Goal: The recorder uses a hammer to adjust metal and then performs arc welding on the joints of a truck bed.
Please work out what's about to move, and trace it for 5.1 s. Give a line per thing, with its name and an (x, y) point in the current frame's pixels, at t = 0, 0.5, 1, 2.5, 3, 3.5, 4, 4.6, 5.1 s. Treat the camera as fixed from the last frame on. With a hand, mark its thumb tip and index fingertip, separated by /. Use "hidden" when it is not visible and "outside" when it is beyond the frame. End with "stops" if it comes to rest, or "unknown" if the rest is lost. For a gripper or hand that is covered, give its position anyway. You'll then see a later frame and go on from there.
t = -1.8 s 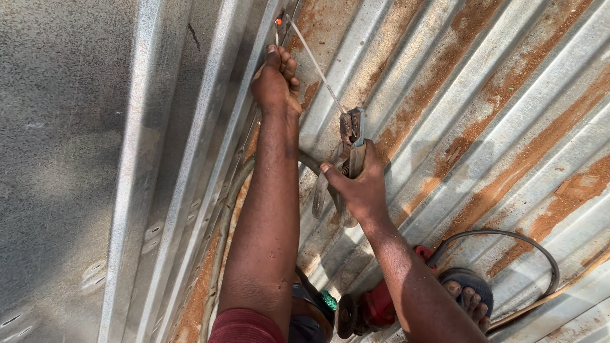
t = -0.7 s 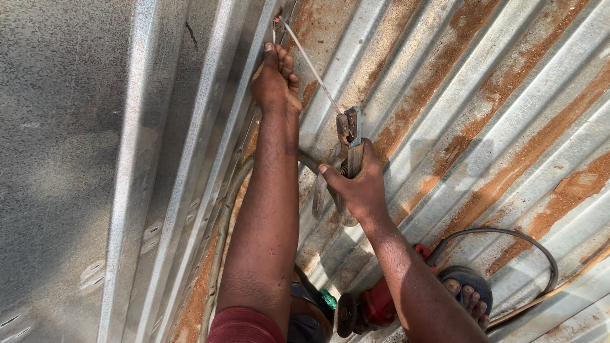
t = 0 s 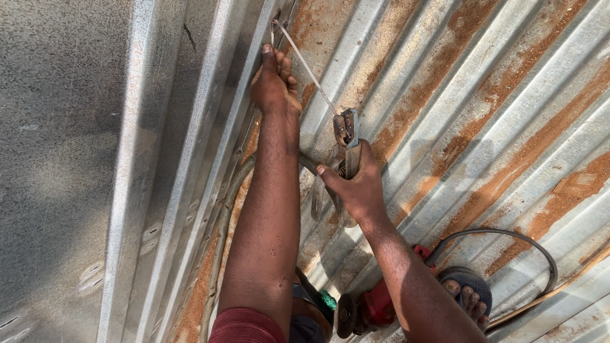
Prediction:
welding electrode holder with rod: (348, 153) (348, 153) (353, 149) (347, 152) (342, 150) (349, 152) (341, 153) (349, 150) (359, 148)
left hand: (267, 49)/(276, 54) (265, 45)/(276, 54) (268, 49)/(274, 52) (270, 61)/(272, 56) (268, 67)/(270, 52) (268, 67)/(271, 53) (275, 70)/(271, 56) (276, 74)/(269, 51) (280, 52)/(283, 50)
right hand: (320, 169)/(354, 140) (319, 167)/(342, 140) (325, 163)/(341, 142) (316, 166)/(340, 138) (312, 166)/(353, 136) (316, 166)/(337, 144) (312, 167)/(342, 147) (321, 162)/(340, 144) (328, 159)/(348, 143)

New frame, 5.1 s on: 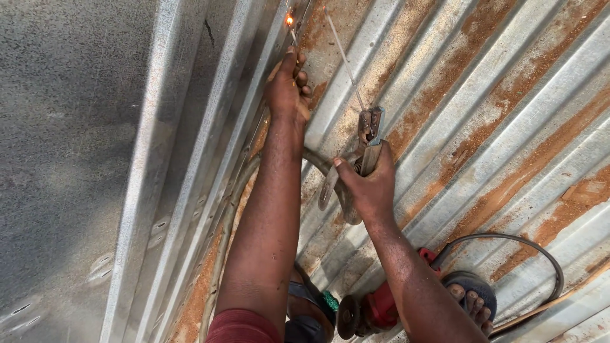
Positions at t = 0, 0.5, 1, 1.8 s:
welding electrode holder with rod: (368, 152) (376, 152) (388, 151) (353, 158)
left hand: (292, 54)/(295, 53) (292, 47)/(295, 48) (302, 47)/(308, 44) (295, 90)/(305, 89)
right hand: (337, 161)/(357, 147) (347, 159)/(365, 148) (362, 152)/(380, 142) (321, 168)/(344, 150)

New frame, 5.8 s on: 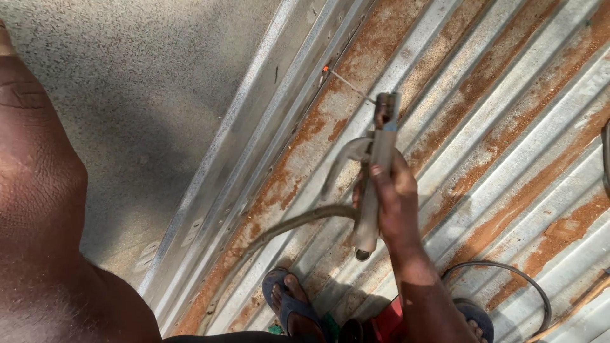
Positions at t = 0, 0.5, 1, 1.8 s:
welding electrode holder with rod: (377, 167) (373, 178) (358, 174) (417, 159)
right hand: (388, 167)/(379, 146) (391, 175)/(381, 154) (380, 173)/(371, 151) (408, 171)/(395, 152)

